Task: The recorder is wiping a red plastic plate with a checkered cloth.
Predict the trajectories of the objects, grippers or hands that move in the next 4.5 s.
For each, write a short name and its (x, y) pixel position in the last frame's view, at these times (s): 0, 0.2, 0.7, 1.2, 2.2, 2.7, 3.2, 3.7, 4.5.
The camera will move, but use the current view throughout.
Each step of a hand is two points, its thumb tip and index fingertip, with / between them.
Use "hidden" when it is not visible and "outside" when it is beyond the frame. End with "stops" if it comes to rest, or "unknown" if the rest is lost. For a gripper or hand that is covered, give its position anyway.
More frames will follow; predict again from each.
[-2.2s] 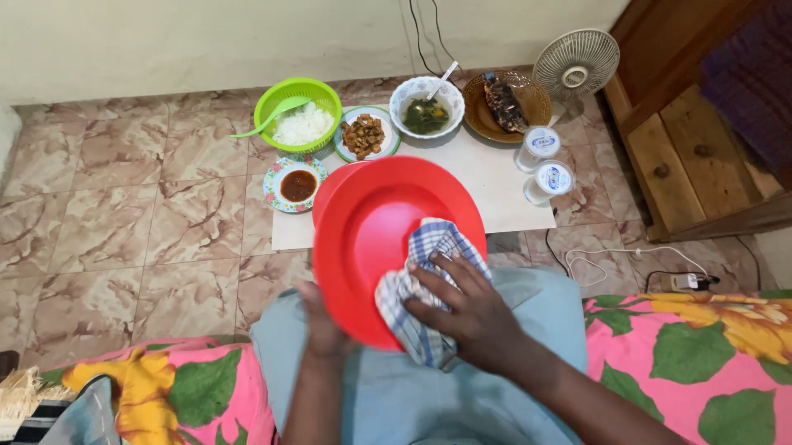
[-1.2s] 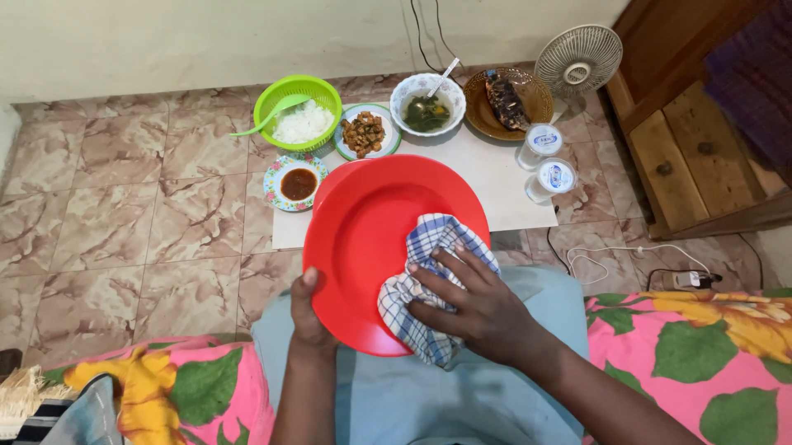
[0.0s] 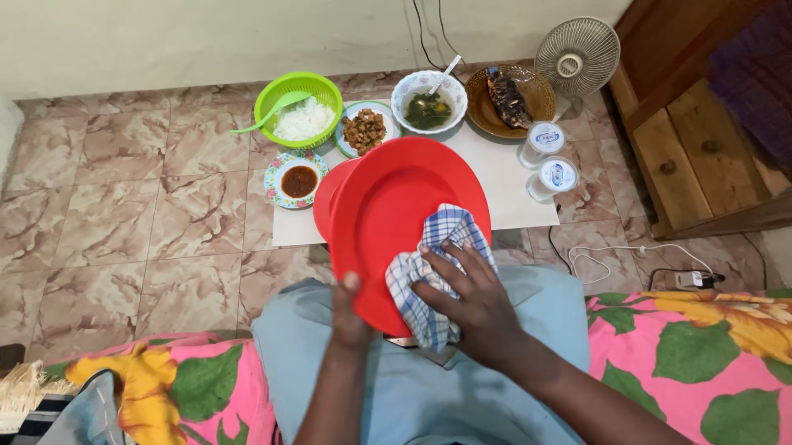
red plastic plate: (411, 236) (409, 227) (401, 238) (406, 223) (406, 230) (436, 263) (408, 258) (412, 254) (416, 278)
blue and white checkered cloth: (438, 274) (424, 270) (435, 273) (420, 269) (413, 279) (434, 243) (447, 243) (391, 288) (411, 301)
left hand: (348, 277)/(379, 237) (390, 290)/(405, 247) (321, 263)/(358, 228) (373, 309)/(407, 255) (359, 293)/(400, 258) (371, 292)/(406, 252) (322, 276)/(367, 239) (324, 258)/(380, 240) (326, 254)/(381, 237)
right hand: (442, 310)/(413, 287) (401, 333)/(405, 270) (444, 306)/(413, 292) (402, 326)/(400, 267) (404, 336)/(395, 272) (403, 306)/(420, 226) (426, 312)/(420, 238) (403, 366)/(374, 279) (439, 366)/(393, 307)

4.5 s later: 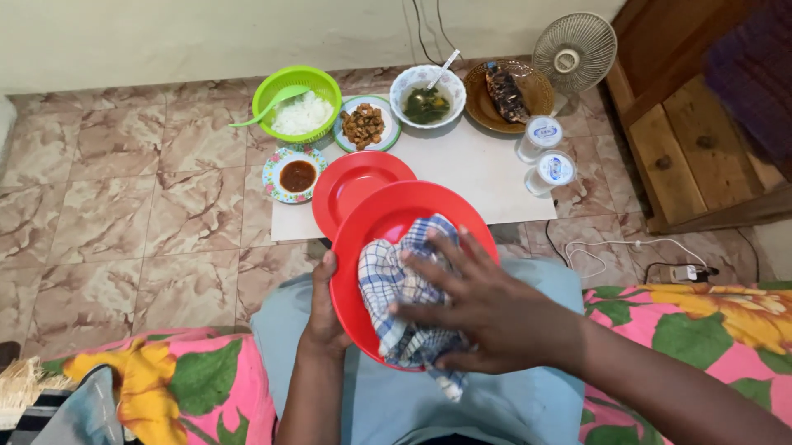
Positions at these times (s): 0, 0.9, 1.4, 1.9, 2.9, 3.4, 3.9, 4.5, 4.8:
red plastic plate: (415, 274) (422, 245) (388, 243) (396, 229) (416, 211) (392, 263) (406, 209) (396, 247) (403, 224)
blue and white checkered cloth: (411, 297) (396, 294) (435, 222) (409, 281) (426, 268) (441, 298) (426, 269) (444, 286) (433, 281)
left hand: (324, 251)/(379, 233) (344, 261)/(377, 242) (308, 268)/(343, 230) (341, 283)/(387, 254) (382, 261)/(410, 253) (302, 250)/(336, 227) (380, 276)/(405, 257) (310, 261)/(343, 228) (352, 287)/(381, 250)
right hand: (439, 362)/(392, 303) (397, 348)/(374, 277) (436, 262)/(413, 202) (408, 336)/(391, 273) (428, 314)/(406, 266) (452, 326)/(422, 319) (422, 307)/(400, 270) (449, 317)/(420, 308) (429, 311)/(402, 285)

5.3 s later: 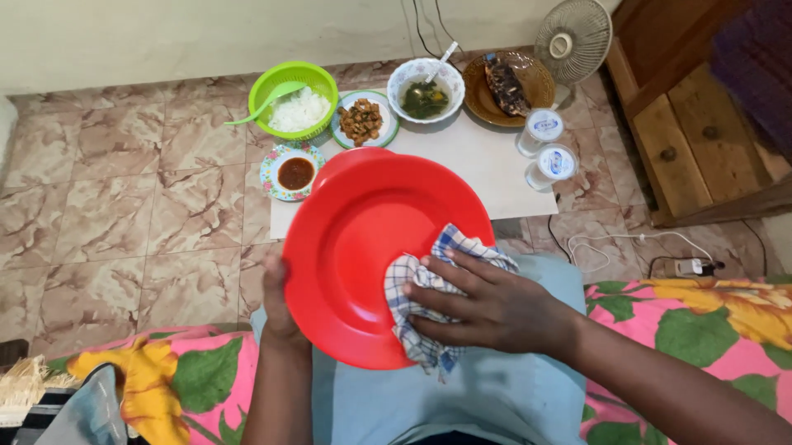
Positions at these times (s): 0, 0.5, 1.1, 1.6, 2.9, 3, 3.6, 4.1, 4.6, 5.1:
red plastic plate: (389, 262) (409, 222) (387, 265) (406, 216) (405, 217) (413, 208) (435, 199) (457, 191) (458, 189) (415, 210)
blue and white checkered cloth: (441, 297) (431, 280) (440, 299) (419, 277) (439, 264) (439, 258) (459, 243) (482, 233) (487, 231) (450, 254)
left hand: (263, 258)/(327, 218) (355, 286)/(390, 254) (284, 269)/(330, 229) (366, 290)/(409, 267) (333, 240)/(365, 212) (349, 241)/(381, 215) (398, 239)/(430, 233) (423, 229)/(447, 221) (391, 230)/(428, 204) (329, 226)/(376, 203)
right hand: (451, 325)/(417, 316) (433, 314)/(400, 288) (445, 332)/(414, 321) (419, 332)/(398, 278) (442, 289)/(407, 275) (438, 292)/(407, 266) (465, 284)/(437, 242) (486, 273)/(461, 229) (500, 274)/(466, 233) (463, 277)/(422, 259)

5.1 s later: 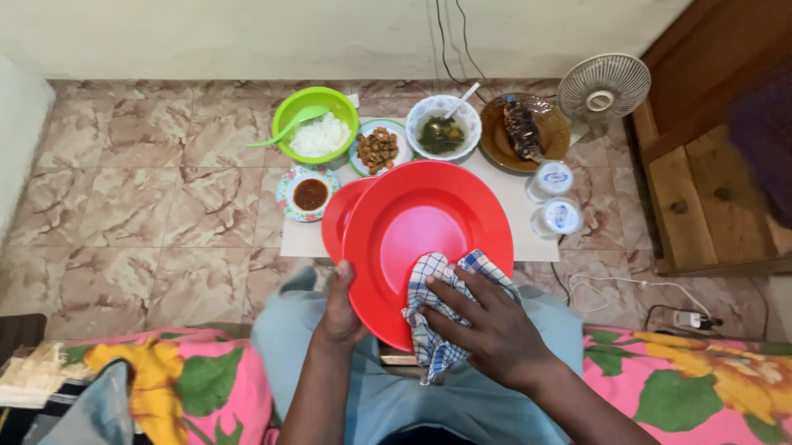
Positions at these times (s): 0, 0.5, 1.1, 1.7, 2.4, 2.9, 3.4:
red plastic plate: (427, 256) (387, 237) (391, 238) (397, 223) (438, 223) (411, 246) (421, 231)
blue and white checkered cloth: (453, 309) (402, 292) (402, 288) (391, 276) (437, 275) (437, 297) (425, 285)
left hand: (339, 261)/(390, 238) (318, 269)/(366, 243) (331, 270)/(368, 250) (361, 279)/(395, 262) (388, 257)/(423, 247) (314, 238)/(383, 218) (382, 267)/(389, 247)
right hand: (462, 333)/(424, 310) (406, 322)/(374, 291) (406, 329)/(375, 285) (379, 324)/(371, 267) (431, 323)/(413, 275) (453, 319)/(411, 296) (416, 325)/(409, 276)

